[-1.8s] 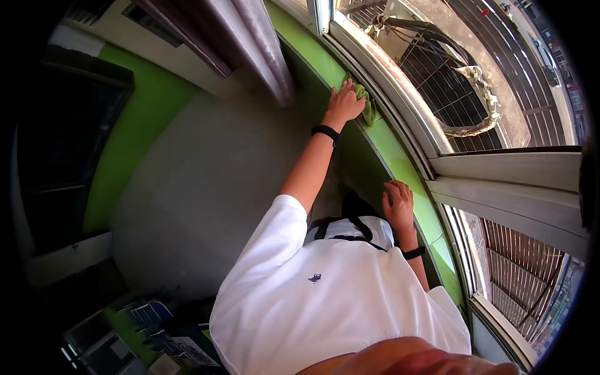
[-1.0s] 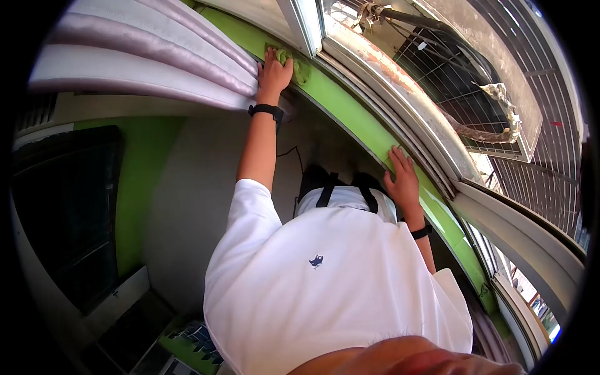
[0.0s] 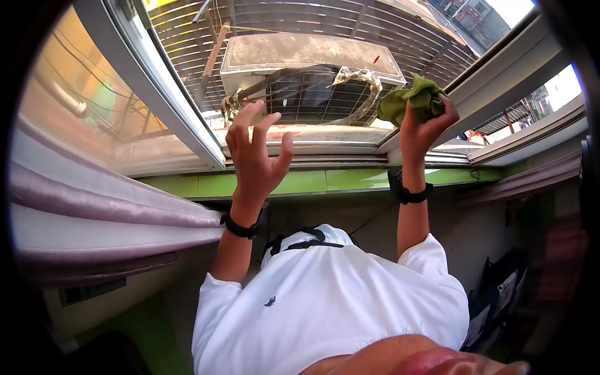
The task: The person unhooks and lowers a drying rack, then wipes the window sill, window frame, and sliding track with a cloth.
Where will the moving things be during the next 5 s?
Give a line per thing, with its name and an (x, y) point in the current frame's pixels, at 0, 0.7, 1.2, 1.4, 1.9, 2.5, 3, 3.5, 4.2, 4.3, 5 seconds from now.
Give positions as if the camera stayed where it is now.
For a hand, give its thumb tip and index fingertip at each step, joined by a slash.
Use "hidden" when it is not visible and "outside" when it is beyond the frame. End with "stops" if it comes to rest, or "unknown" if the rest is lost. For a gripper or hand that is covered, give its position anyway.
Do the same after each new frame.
green cloth: (412, 101) (353, 94) (406, 68) (339, 114) outside (418, 18) (212, 97) outside outside outside (229, 17)
left hand: (286, 134)/(274, 114) (193, 90)/(159, 90) (189, 90)/(158, 89) (189, 92)/(156, 92) (186, 91)/(157, 90) (188, 92)/(161, 88) (187, 94)/(165, 85) (184, 92)/(166, 84) unknown
right hand: (409, 99)/(439, 95) (365, 84)/(368, 69) (393, 74)/(413, 55) (341, 118)/(324, 110) (439, 4)/outside outside (237, 104)/(212, 95) outside unknown

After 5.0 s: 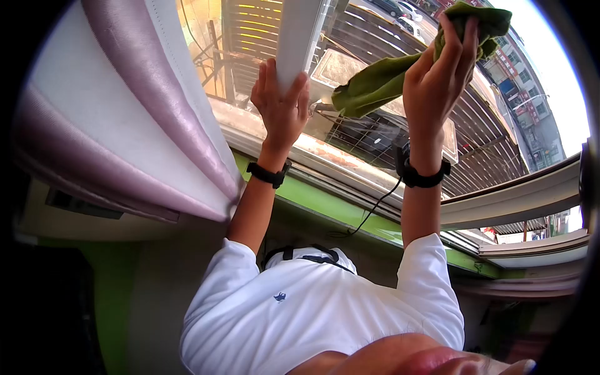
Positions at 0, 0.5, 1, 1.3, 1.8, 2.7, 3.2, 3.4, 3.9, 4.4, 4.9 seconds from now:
green cloth: (412, 67) (327, 104) (393, 34) (441, 43) (513, 138) (477, 143) (495, 169) (461, 185) (387, 126) (382, 133) (428, 186)
left hand: (308, 88)/(302, 70) (312, 149)/(304, 140) (368, 106)/(358, 71) (409, 75)/(404, 37) (505, 161)/(514, 138) (435, 183)/(443, 155) (457, 198)/(468, 168) (428, 208)/(440, 183) (383, 138)/(368, 138) (378, 145)/(373, 131) (416, 199)/(430, 189)
right hand: (436, 44)/(443, 19) (327, 135)/(320, 120) (390, 76)/(438, 23) (439, 91)/(451, 61) (509, 167)/(525, 159) (469, 156)/(498, 144) (506, 175)/(512, 177) (464, 185)/(471, 183) (377, 152)/(392, 127) (385, 156)/(394, 140) (438, 195)/(447, 193)

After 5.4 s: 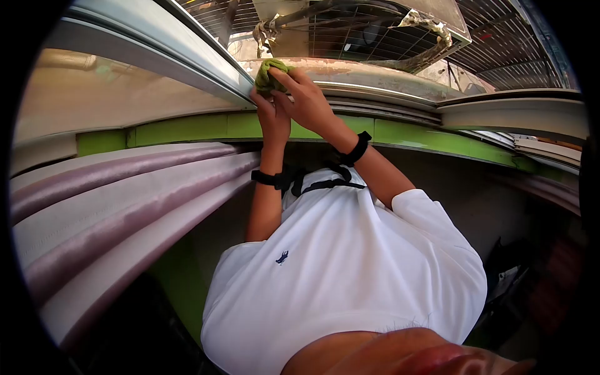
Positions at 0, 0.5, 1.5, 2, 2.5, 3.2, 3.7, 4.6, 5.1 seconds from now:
green cloth: (271, 76) (385, 75) (442, 70) (411, 95) (440, 68) (276, 40) (277, 67) (270, 32) (268, 57)
left hand: (280, 91)/(263, 82) (385, 89)/(379, 68) (441, 56)/(431, 61) (396, 92)/(388, 100) (436, 81)/(424, 66) (250, 51)/(261, 51) (274, 70)/(288, 63) (272, 56)/(277, 41) (271, 91)/(270, 97)
right hand: (275, 95)/(272, 71) (401, 78)/(407, 78) (449, 91)/(432, 77) (405, 106)/(410, 97) (429, 74)/(432, 66) (275, 62)/(279, 58) (275, 96)/(276, 73) (273, 71)/(245, 45) (274, 84)/(258, 70)

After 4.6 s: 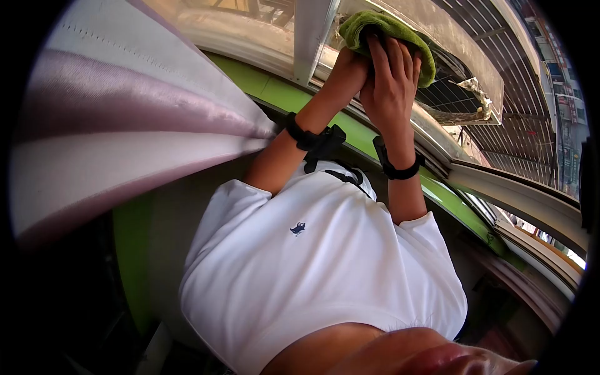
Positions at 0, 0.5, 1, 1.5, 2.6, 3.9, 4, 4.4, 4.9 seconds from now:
green cloth: (386, 36) (359, 50) (527, 141) (384, 81) (458, 132) (464, 155) (456, 150) (464, 145) (477, 150)
left hand: (371, 54)/(379, 44) (349, 80)/(342, 84) (348, 49)/(291, 8) (349, 52)/(297, 20) (329, 73)/(304, 62) (345, 96)/(308, 70) (342, 97)/(307, 71) (377, 117)/(367, 94) (451, 178)/(476, 165)
right hand: (370, 67)/(369, 34) (348, 75)/(344, 56) (518, 118)/(534, 129) (380, 90)/(373, 85) (447, 121)/(464, 122) (473, 160)/(474, 155) (468, 157)/(469, 152) (477, 151)/(474, 143) (481, 146)/(476, 139)

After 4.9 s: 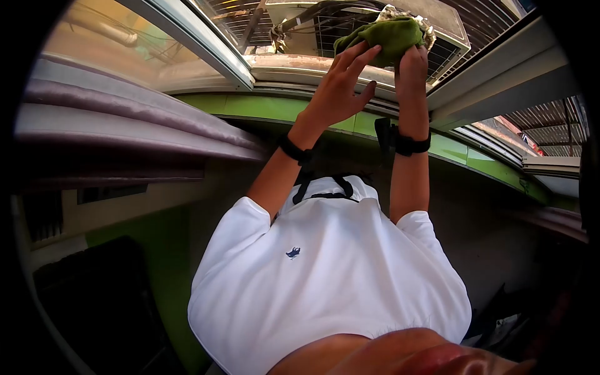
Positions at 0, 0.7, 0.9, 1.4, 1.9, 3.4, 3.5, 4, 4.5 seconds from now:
green cloth: (386, 39) (182, 71) (151, 65) (194, 65) (162, 52) (204, 68) (192, 63) (216, 76) (192, 61)
left hand: (375, 86)/(377, 45) (183, 68)/(178, 64) (154, 62)/(146, 53) (204, 66)/(189, 58) (169, 49)/(153, 46) (204, 68)/(217, 73) (182, 59)/(199, 65) (214, 71)/(219, 80) (193, 68)/(193, 63)
right hand: (400, 39)/(391, 37) (201, 74)/(202, 67) (199, 60)/(202, 53) (218, 54)/(218, 49) (205, 64)/(210, 54) (196, 56)/(198, 48) (190, 48)/(194, 41) (212, 60)/(217, 61) (183, 45)/(196, 44)

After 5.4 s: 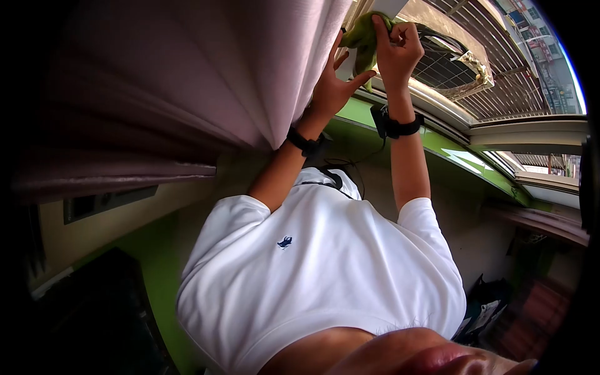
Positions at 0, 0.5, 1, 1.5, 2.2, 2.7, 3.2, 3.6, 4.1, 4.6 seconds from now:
green cloth: (364, 39) (329, 92) (341, 79) (345, 84) (337, 93) (277, 85) (296, 89) (248, 78) (262, 75) (277, 84)
left hand: (374, 75)/(342, 34) (326, 91)/(318, 81) (343, 72)/(331, 70) (340, 83)/(329, 89) (344, 96)/(337, 94) (250, 73)/(254, 73) (276, 74)/(272, 78) (229, 59)/(226, 65) (255, 69)/(249, 66) (273, 69)/(271, 71)
right hand: (374, 19)/(392, 37) (334, 82)/(350, 89) (347, 70)/(361, 77) (351, 74)/(364, 82) (340, 82)/(353, 90) (353, 80)/(358, 79) (339, 56)/(367, 44) (339, 56)/(369, 52) stops

